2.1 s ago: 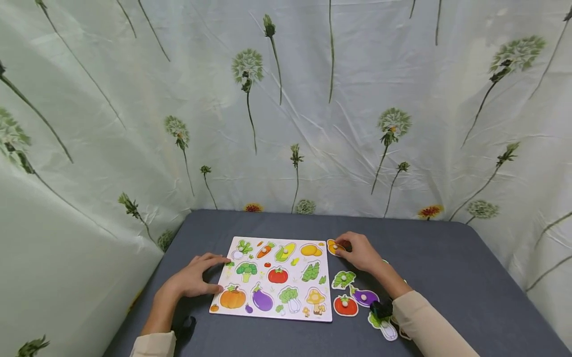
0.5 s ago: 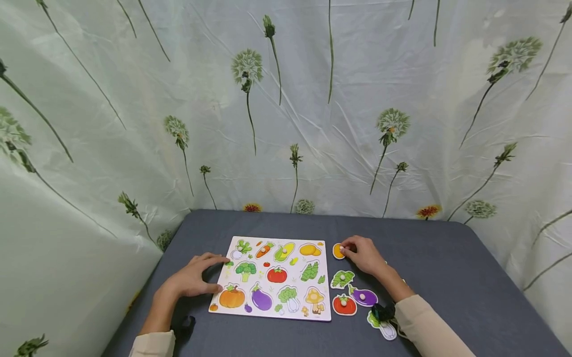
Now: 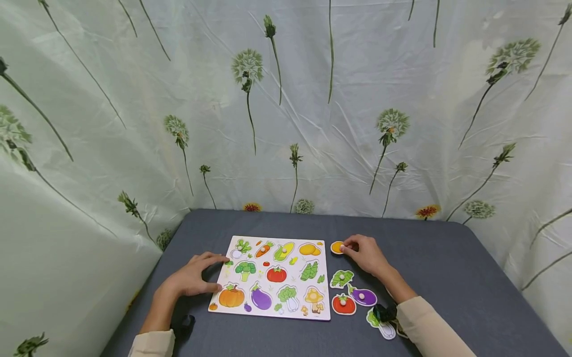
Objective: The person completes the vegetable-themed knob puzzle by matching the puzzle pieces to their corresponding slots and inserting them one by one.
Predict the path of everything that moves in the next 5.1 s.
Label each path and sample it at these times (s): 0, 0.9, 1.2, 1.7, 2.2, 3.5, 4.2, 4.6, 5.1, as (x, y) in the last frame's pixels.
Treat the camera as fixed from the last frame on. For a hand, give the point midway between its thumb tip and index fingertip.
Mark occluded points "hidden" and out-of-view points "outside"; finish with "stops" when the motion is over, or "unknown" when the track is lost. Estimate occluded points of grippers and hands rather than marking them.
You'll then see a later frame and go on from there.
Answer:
yellow-orange potato puzzle piece: (341, 248) (327, 245) (323, 244) (315, 245) (309, 247) stops
right hand: (341, 250) (326, 248) (321, 247) (313, 248) (307, 249) (307, 252) (308, 254) (318, 252) (338, 254)

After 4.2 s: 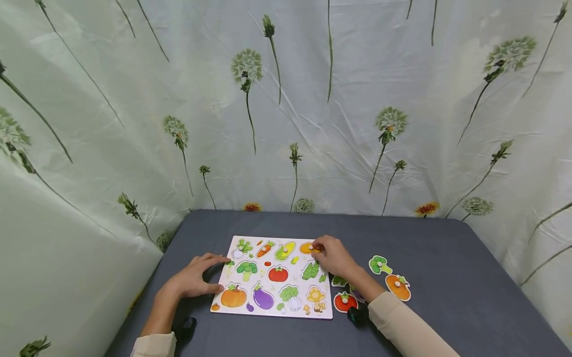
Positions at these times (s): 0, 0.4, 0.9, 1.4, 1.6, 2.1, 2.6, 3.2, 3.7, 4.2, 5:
green broccoli puzzle piece: (380, 265) (380, 265) (380, 265) (380, 265) (380, 265) (380, 265) (380, 265) (379, 265) (379, 263) (376, 256) (349, 249)
right hand: (309, 253) (319, 251) (339, 253) (357, 252) (363, 254) (373, 258) (379, 263) (378, 266) (377, 265) (374, 259) (349, 252)

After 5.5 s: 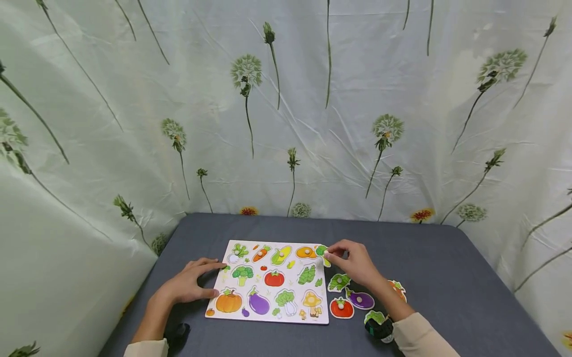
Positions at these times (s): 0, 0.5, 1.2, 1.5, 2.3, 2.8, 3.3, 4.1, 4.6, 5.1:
green broccoli puzzle piece: (324, 254) (308, 256) (291, 255) (283, 256) (266, 259) (258, 265) (249, 270) (242, 272) stops
right hand: (324, 257) (306, 259) (289, 259) (282, 260) (265, 262) (257, 268) (247, 272) (239, 274) stops

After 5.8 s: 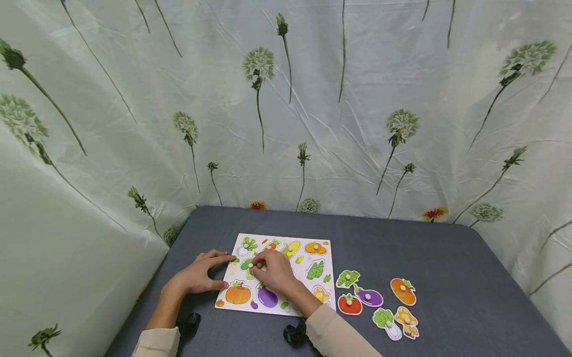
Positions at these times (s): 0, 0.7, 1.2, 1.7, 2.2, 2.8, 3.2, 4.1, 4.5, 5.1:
red tomato puzzle piece: (350, 304) (350, 304) (350, 304) (350, 304) (350, 304) (350, 304) (350, 304) (349, 304) (349, 304) (349, 290)
right hand: (248, 269) (262, 262) (282, 260) (304, 258) (329, 262) (341, 284) (342, 296) (346, 305) (346, 306) (346, 292)

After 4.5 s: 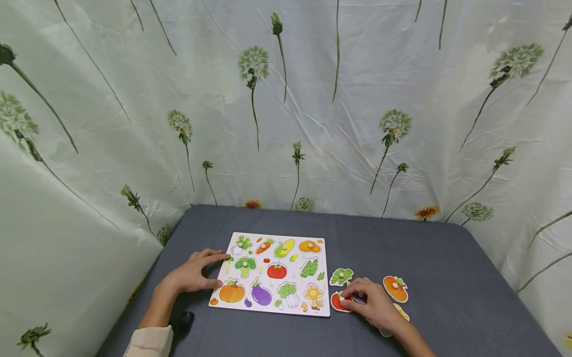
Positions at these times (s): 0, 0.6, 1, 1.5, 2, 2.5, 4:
red tomato puzzle piece: (341, 301) (342, 288) (337, 273) (318, 263) (306, 261) (294, 262) (276, 270)
right hand: (339, 304) (339, 289) (334, 276) (315, 266) (303, 264) (290, 264) (272, 271)

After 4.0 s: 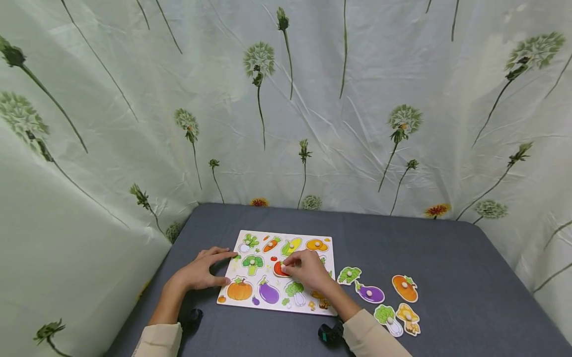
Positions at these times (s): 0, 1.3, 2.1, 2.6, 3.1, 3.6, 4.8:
right hand: (279, 269) (279, 270) (290, 265) (307, 261) (326, 260) (341, 263) (346, 276)

